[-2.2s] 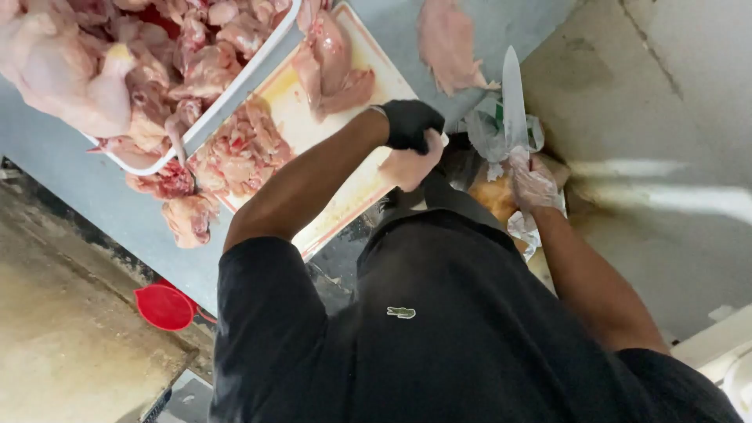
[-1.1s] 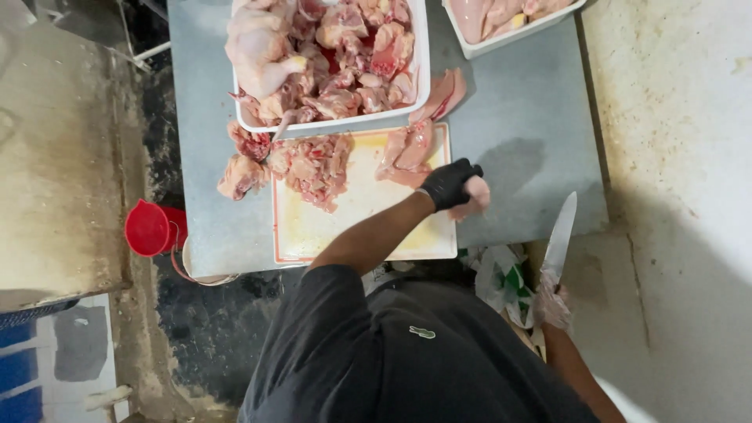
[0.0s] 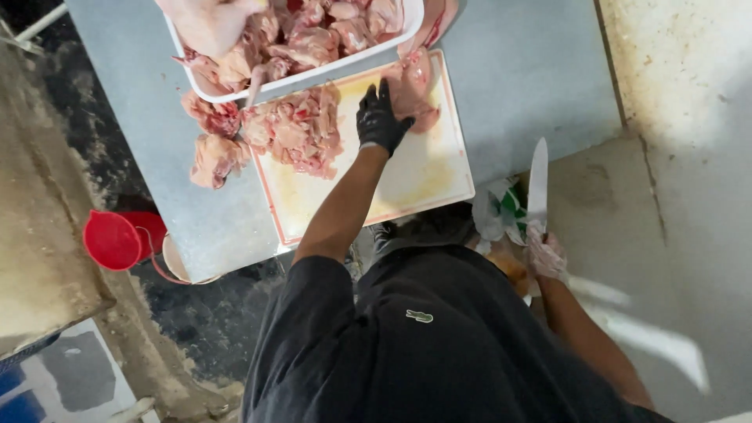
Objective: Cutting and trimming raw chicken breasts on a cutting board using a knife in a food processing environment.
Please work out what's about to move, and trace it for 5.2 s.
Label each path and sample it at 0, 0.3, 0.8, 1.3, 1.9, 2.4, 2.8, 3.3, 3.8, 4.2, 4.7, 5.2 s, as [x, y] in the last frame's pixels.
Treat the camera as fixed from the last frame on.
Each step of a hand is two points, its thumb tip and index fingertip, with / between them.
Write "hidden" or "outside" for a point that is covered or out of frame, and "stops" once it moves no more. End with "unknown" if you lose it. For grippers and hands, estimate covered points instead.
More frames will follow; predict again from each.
large kitchen knife: [538, 192] [529, 199] [518, 187] [475, 171] [445, 152] [446, 165] [446, 158] [422, 159] [406, 160] [407, 158] [421, 170] [412, 150]
large chicken breast: [412, 89] [415, 84] [404, 133] [399, 141] [408, 152] [405, 149] [402, 137] [391, 136] [393, 137] [389, 149] [395, 145] [397, 142]
left hand: [414, 118]/[382, 76] [411, 88]/[406, 65] [399, 115]/[398, 93] [393, 112]/[397, 109] [405, 119]/[410, 116] [402, 103]/[410, 98] [388, 124]/[387, 111] [360, 120]/[367, 115] [362, 116]/[364, 114] [374, 126]/[377, 123] [379, 123]/[382, 122] [388, 121]/[392, 117]
right hand: [533, 236]/[537, 235] [524, 240]/[526, 242] [515, 231]/[526, 228] [491, 217]/[497, 207] [469, 189]/[465, 185] [464, 187]/[479, 209] [475, 198]/[468, 208] [446, 191]/[442, 198] [430, 191]/[427, 200] [429, 184]/[432, 197] [439, 195]/[450, 213] [424, 168]/[430, 186]

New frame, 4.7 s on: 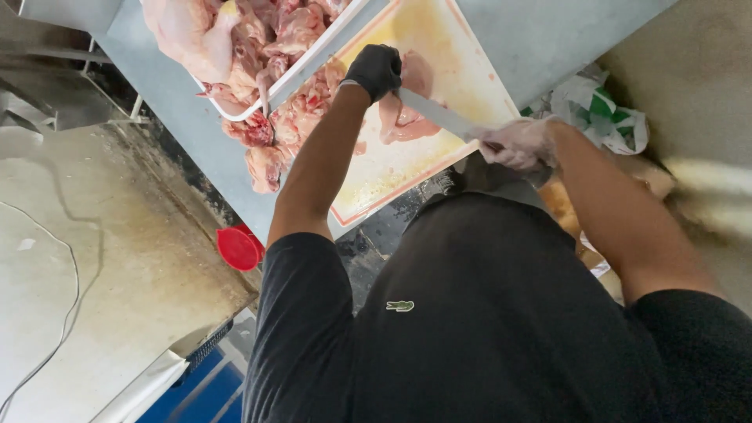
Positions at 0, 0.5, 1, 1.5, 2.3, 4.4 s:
large kitchen knife: [441, 115] [428, 95] [455, 141] [471, 93] [525, 69] [460, 74]
left hand: [391, 77]/[395, 74] [398, 71]/[401, 66] [346, 85]/[345, 73] [376, 64]/[381, 64] [360, 110]/[363, 107] unknown
right hand: [470, 136]/[487, 153] [448, 110]/[460, 128] [500, 166]/[505, 179] [494, 135]/[499, 159] [540, 127]/[543, 125] [499, 110]/[496, 104]

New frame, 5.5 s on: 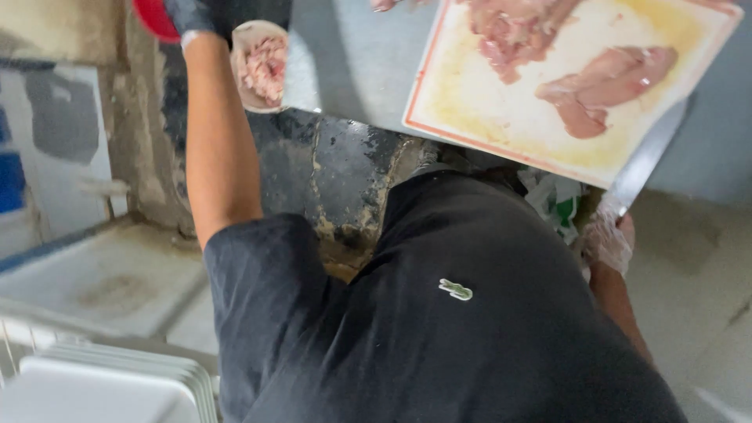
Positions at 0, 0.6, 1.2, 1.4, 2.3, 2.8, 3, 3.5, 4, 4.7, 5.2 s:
large kitchen knife: [640, 167] [606, 165] [586, 163] [581, 152] [581, 176] [597, 169] [599, 173] [592, 181] [598, 182] [613, 153] [585, 196]
large chicken breast: [609, 85] [590, 76] [679, 46] outside [633, 14] stops
small chicken tenderloin strip: hidden hidden hidden [639, 88] [589, 82] [589, 104] [589, 114] [582, 125] [574, 124] [574, 131] [578, 123]
right hand: [615, 211]/[607, 207] [567, 206]/[563, 206] [553, 206]/[556, 202] [554, 200]/[554, 198] [565, 210]/[558, 212] [581, 217]/[574, 221] [590, 215]/[576, 226] [582, 230]/[571, 231] [589, 227]/[575, 233] [605, 196]/[589, 196] [605, 231]/[603, 256]

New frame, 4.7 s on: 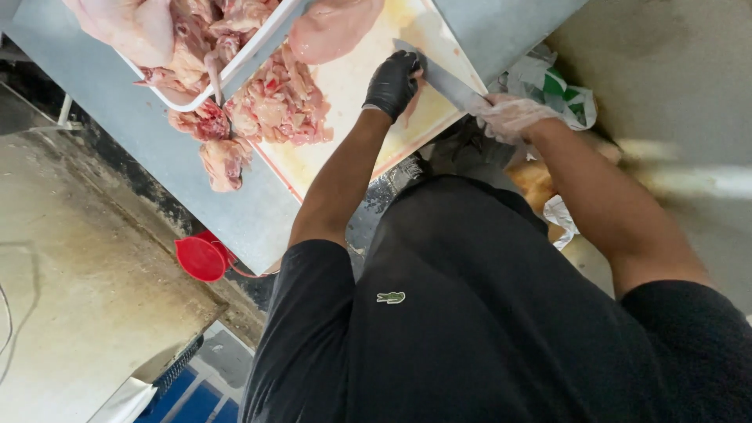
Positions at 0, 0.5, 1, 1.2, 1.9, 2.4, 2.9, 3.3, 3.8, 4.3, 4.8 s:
large kitchen knife: [447, 82] [450, 138] [417, 118] [441, 141] [413, 108] [429, 104] [446, 107] [449, 96] [469, 101] [452, 93] [446, 104]
small chicken tenderloin strip: [414, 96] [399, 99] [382, 99] [369, 97] [316, 116] [284, 123] [336, 101] [347, 91] [418, 113] [417, 66] [422, 70]
small scrap of chicken fat: hidden hidden [379, 64] [345, 76] [279, 91] [201, 78] hidden hidden hidden hidden hidden
left hand: [410, 73]/[414, 75] [383, 67]/[386, 65] [381, 70]/[378, 66] [352, 82]/[349, 77] [287, 91]/[281, 88] [213, 80]/[203, 76] [323, 112]/[318, 87] [364, 118]/[363, 99] [413, 116]/[414, 89] [420, 106]/[411, 72] [423, 80]/[419, 46]
right hand: [477, 112]/[475, 118] [493, 141]/[513, 159] [451, 132]/[465, 159] [483, 150]/[501, 170] [456, 135]/[464, 154] [463, 139]/[472, 155] [477, 138]/[478, 152] [483, 147]/[486, 135] [481, 132]/[486, 148] [474, 147]/[472, 138] [469, 147]/[462, 148]

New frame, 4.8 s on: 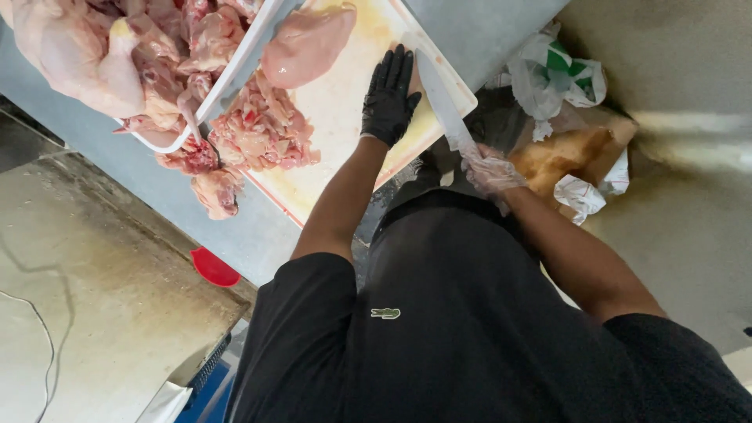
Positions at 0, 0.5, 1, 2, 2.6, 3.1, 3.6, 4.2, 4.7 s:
large kitchen knife: [444, 106] [432, 98] [429, 122] [441, 151] [456, 134] [442, 125] [427, 122] [430, 117] [441, 166]
small chicken tenderloin strip: [415, 78] [412, 76] [412, 81] [416, 72] [409, 86] stops
left hand: [417, 89]/[409, 55] [415, 89]/[409, 55] [416, 88]/[410, 53] [421, 84]/[409, 46] [409, 96]/[394, 64] [409, 87]/[397, 86] [403, 85]/[392, 85] [398, 80]/[393, 76] [397, 80]/[394, 81]
right hand: [471, 150]/[464, 150] [447, 154]/[445, 153] [444, 160]/[444, 167] [463, 179]/[468, 187] [480, 168]/[481, 176] [461, 171]/[464, 166] [443, 164]/[447, 167] [449, 162]/[458, 170] [460, 183]/[470, 198]

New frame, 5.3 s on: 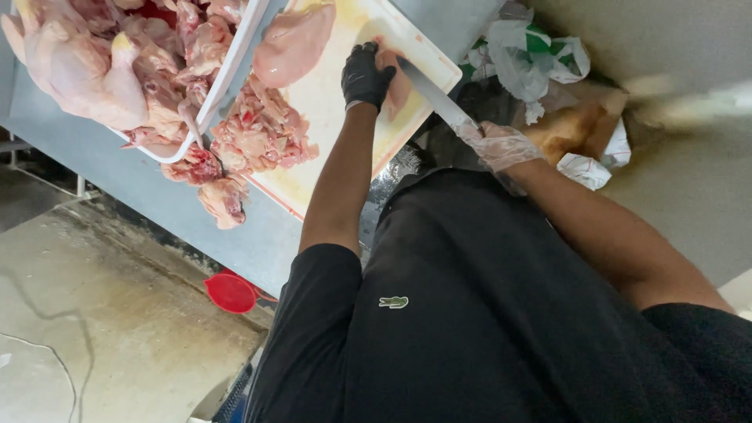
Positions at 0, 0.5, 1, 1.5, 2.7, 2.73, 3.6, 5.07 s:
large kitchen knife: [437, 99] [475, 78] [467, 70] [456, 82] [435, 117] [435, 112] [398, 107] [452, 65]
small chicken tenderloin strip: [395, 78] [377, 47] [374, 78] [379, 76] [385, 117] [387, 113] [403, 78] [410, 77]
left hand: [386, 63]/[378, 49] [370, 70]/[373, 56] [399, 132]/[383, 97] [388, 104]/[383, 94] [342, 124]/[343, 95] [348, 127]/[351, 104] [370, 105]/[365, 101] [382, 79]/[365, 64]
right hand: [465, 132]/[478, 135] [501, 115]/[510, 122] [506, 98]/[507, 115] [491, 117]/[503, 119] [465, 129]/[496, 121] [467, 124]/[498, 116] [424, 130]/[454, 127] [480, 110]/[497, 109]

